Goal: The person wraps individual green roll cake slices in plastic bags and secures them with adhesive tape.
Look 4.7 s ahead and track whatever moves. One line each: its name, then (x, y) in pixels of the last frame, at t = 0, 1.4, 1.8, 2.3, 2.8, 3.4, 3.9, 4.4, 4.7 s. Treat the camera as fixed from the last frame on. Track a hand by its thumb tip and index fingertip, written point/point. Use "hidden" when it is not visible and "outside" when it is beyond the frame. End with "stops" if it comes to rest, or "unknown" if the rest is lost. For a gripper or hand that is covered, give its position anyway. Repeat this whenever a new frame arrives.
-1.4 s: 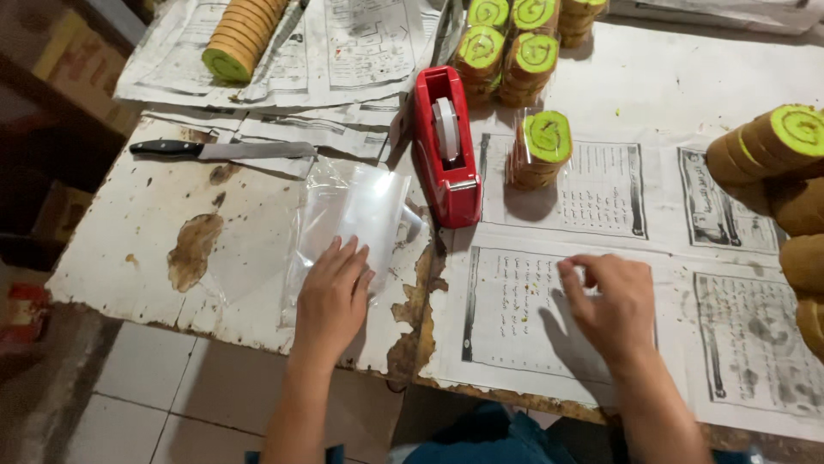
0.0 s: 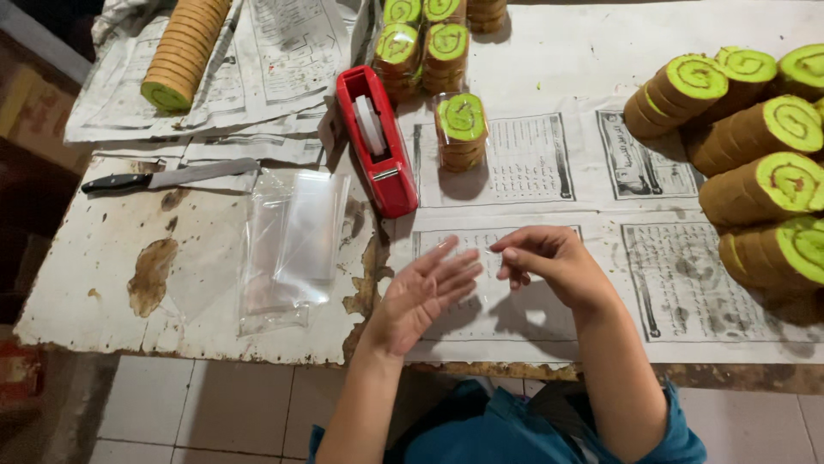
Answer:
clear plastic bag: (457, 277) (549, 241) (552, 236) (546, 233) (552, 233) (544, 239) (548, 240) (499, 244) (436, 264)
stack of green roll cake slices: (792, 253) outside outside (823, 245) (815, 275) (811, 277) (706, 248) stops
short stack of green roll cake slices: (743, 253) (780, 248) (776, 248) (775, 254) (759, 277) (758, 274) (667, 251) stops
left hand: (434, 279)/(455, 238) (533, 211)/(563, 199) (539, 209)/(567, 199) (536, 209)/(565, 200) (535, 218)/(566, 203) (529, 217)/(562, 205) (533, 219)/(564, 209) (489, 233)/(492, 210) (422, 271)/(432, 243)
right hand: (505, 257)/(497, 250) (729, 252)/outside (736, 248)/outside (749, 258)/outside (719, 287)/outside (747, 278)/outside (660, 262)/(736, 226) (642, 145)/(655, 124) (461, 107)/(484, 139)

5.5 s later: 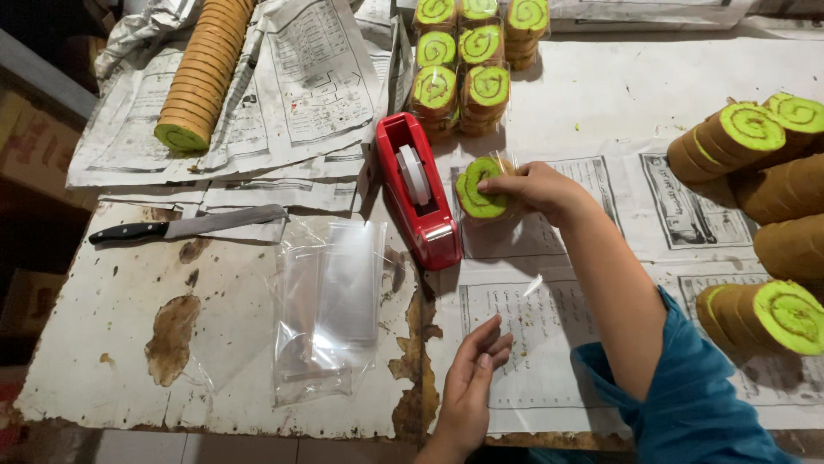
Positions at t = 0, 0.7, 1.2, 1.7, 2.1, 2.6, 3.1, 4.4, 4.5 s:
clear plastic bag: (505, 316) (510, 351) (511, 348) (511, 345) (479, 322) (626, 440) (605, 300) (591, 301) (568, 302)
wrapped stack of green roll cake slices: (488, 187) (553, 88) (529, 62) stops
stack of green roll cake slices: (775, 316) (775, 316) (775, 316) (775, 316) (775, 316) (775, 316) (789, 313) (733, 296) (668, 304)
left hand: (485, 353)/(496, 319) (483, 355)/(489, 352) unknown
right hand: (478, 187)/(505, 188) (553, 74)/(548, 89) (524, 44)/(543, 69) outside/(602, 22) (735, 162)/(733, 69) (745, 444)/(688, 371) (740, 328)/outside (695, 333)/(743, 264) (656, 340)/(660, 267)

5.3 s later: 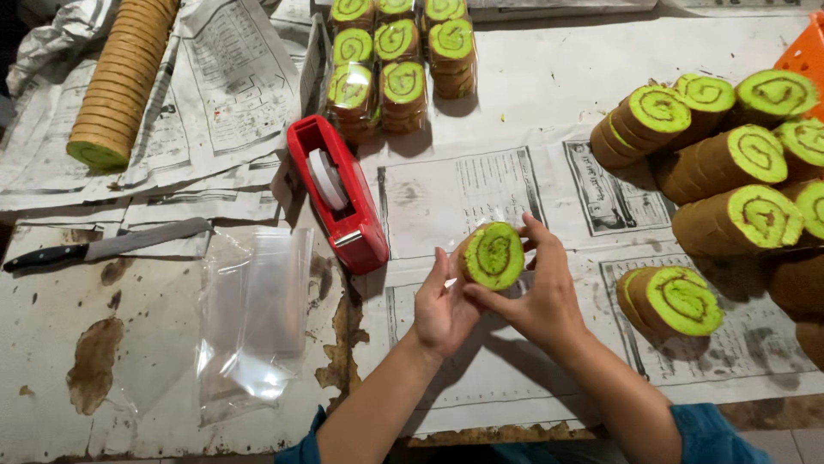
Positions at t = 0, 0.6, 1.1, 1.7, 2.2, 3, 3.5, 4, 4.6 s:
clear plastic bag: (476, 258) (496, 260) (500, 272) (497, 278) (496, 278) (494, 267) (499, 264) (498, 272) (510, 265)
stack of green roll cake slices: (492, 255) (508, 254) (504, 269) (498, 275) (494, 273) (489, 263) (482, 263) (496, 272) (495, 266)
left hand: (441, 247)/(483, 225) (467, 251)/(499, 226) (486, 256)/(498, 246) (492, 255)/(498, 263) (493, 254)/(496, 264) (477, 250)/(487, 253) (476, 251)/(481, 254) (503, 268)/(500, 271) (491, 256)/(495, 254)
right hand: (471, 290)/(532, 213) (494, 291)/(541, 205) (502, 309)/(518, 209) (498, 314)/(507, 218) (491, 316)/(490, 246) (517, 285)/(508, 254) (535, 249)/(538, 274) (509, 269)/(518, 291) (538, 246)/(546, 270)

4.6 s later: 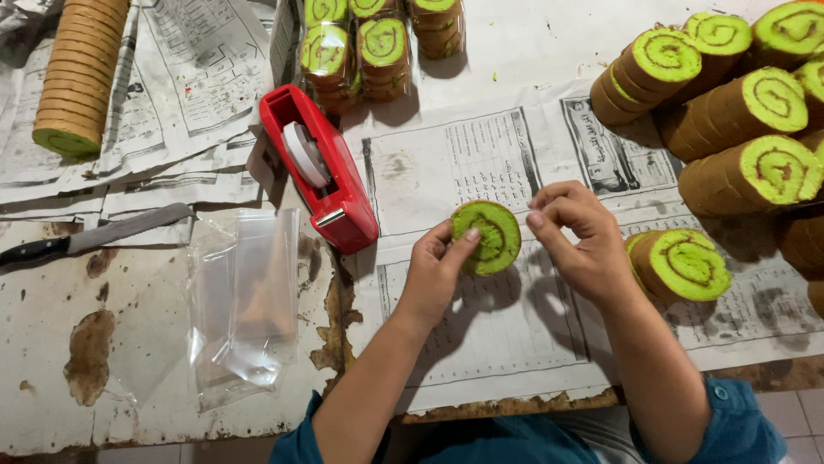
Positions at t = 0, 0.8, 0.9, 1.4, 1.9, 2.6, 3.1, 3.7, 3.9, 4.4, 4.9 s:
clear plastic bag: (502, 235) (504, 251) (504, 251) (496, 246) (492, 248) (485, 240) (495, 239) (489, 239) (478, 233) (514, 297) (512, 282)
stack of green roll cake slices: (485, 237) (497, 252) (496, 253) (489, 246) (489, 248) (478, 235) (483, 242) (480, 241) (469, 233) (517, 298) (512, 282)
left hand: (481, 227)/(487, 225) (494, 235)/(499, 233) (495, 235)/(498, 233) (492, 237)/(491, 227) (495, 240)/(490, 226) (475, 224)/(473, 217) (494, 241)/(484, 225) (488, 232)/(478, 224) (475, 226)/(467, 221) (506, 295)/(509, 265) (507, 299)/(508, 278)
right hand: (530, 213)/(540, 238) (526, 225)/(539, 254) (525, 228)/(540, 255) (519, 229)/(533, 253) (506, 231)/(510, 252) (495, 242)/(502, 218) (497, 254)/(492, 236) (488, 254)/(490, 236) (480, 242)/(484, 223) (520, 301)/(503, 281) (514, 275)/(507, 222)

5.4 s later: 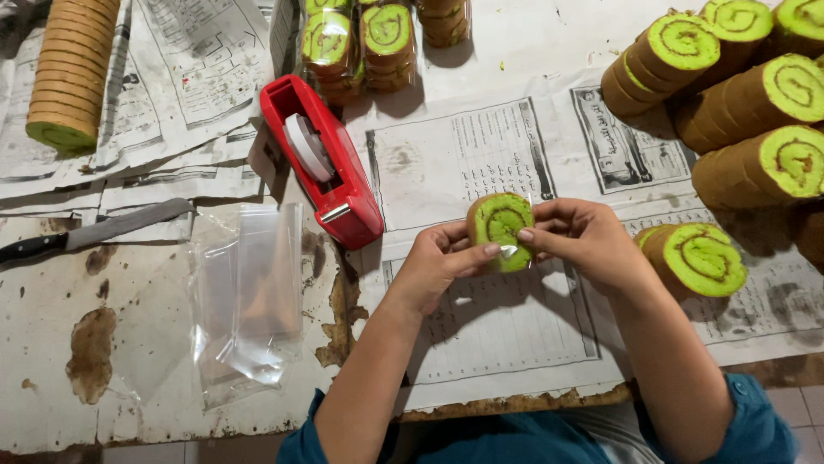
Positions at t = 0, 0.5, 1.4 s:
left hand: (504, 247)/(498, 225) (454, 214)/(494, 218) (501, 245)/(498, 213)

